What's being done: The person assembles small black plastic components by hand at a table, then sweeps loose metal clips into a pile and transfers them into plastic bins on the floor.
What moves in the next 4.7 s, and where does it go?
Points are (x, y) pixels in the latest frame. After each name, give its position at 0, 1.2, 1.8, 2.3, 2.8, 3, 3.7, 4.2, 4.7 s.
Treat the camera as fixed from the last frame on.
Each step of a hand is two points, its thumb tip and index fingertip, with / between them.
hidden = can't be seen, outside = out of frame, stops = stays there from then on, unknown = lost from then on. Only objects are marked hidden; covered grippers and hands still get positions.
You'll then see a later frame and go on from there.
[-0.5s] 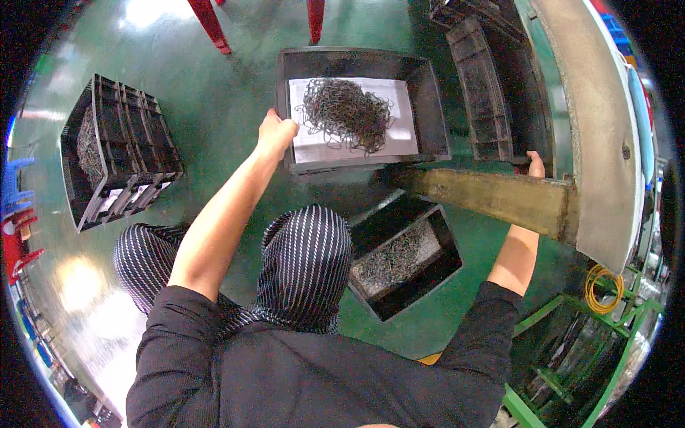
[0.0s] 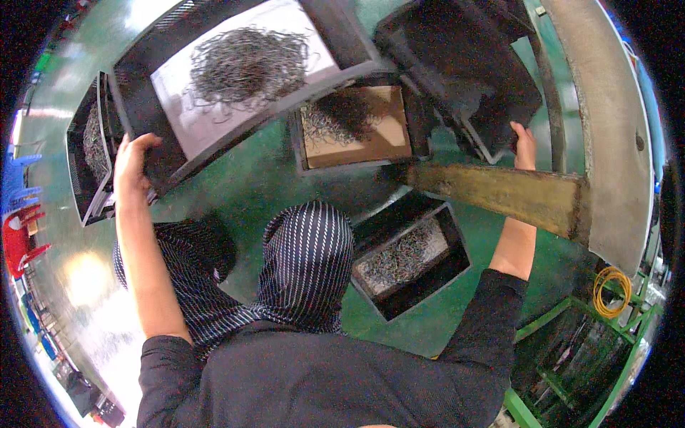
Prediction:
black bin with white paper liner and wire clips: (242, 77) (320, 86) (356, 105) (366, 111) (366, 111) (366, 111) (366, 111) (352, 105) (287, 4)
empty black plastic bin: (462, 73) (373, 166) hidden hidden hidden hidden hidden hidden (367, 122)
black bin with small metal clips: (406, 256) (406, 256) (406, 256) (406, 256) (406, 256) (411, 264) (389, 329) (380, 283) (380, 283)
left hand: (157, 137)/(153, 126) (226, 127)/(220, 105) (280, 110)/(259, 100) (275, 53)/(291, 53) (269, 52)/(282, 53) (269, 50)/(283, 54) (329, 72)/(284, 48) (294, 82)/(281, 46) outside
right hand: (515, 122)/(514, 122) (462, 109)/(457, 104) (423, 210)/(421, 202) (386, 128)/(388, 139) (406, 310)/(403, 307) (382, 290)/(382, 281) (379, 369)/(377, 364) (360, 305)/(353, 303) (366, 148)/(376, 159)

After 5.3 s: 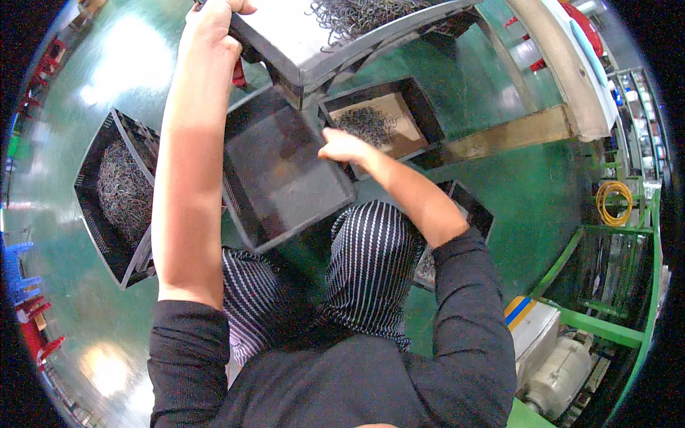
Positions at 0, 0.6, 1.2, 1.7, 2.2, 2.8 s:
black bin with white paper liner and wire clips: (332, 19) (386, 104) (390, 119) (390, 117) (392, 115) hidden
empty black plastic bin: (287, 168) (259, 183) stops
black bin with small metal clips: (458, 223) (458, 223) (458, 223) (463, 244) (416, 248) (372, 101)
left hand: (253, 11)/(245, 9) (340, 117)/(308, 90) (336, 124)/(312, 103) (344, 112)/(320, 107) (324, 110)/(318, 112) (305, 88)/(313, 94)
right hand: (329, 157)/(334, 146) (362, 203)/(356, 193) (462, 262)/(483, 258) (477, 284)/(478, 284) (495, 316)/(494, 306) (417, 136)/(418, 141)

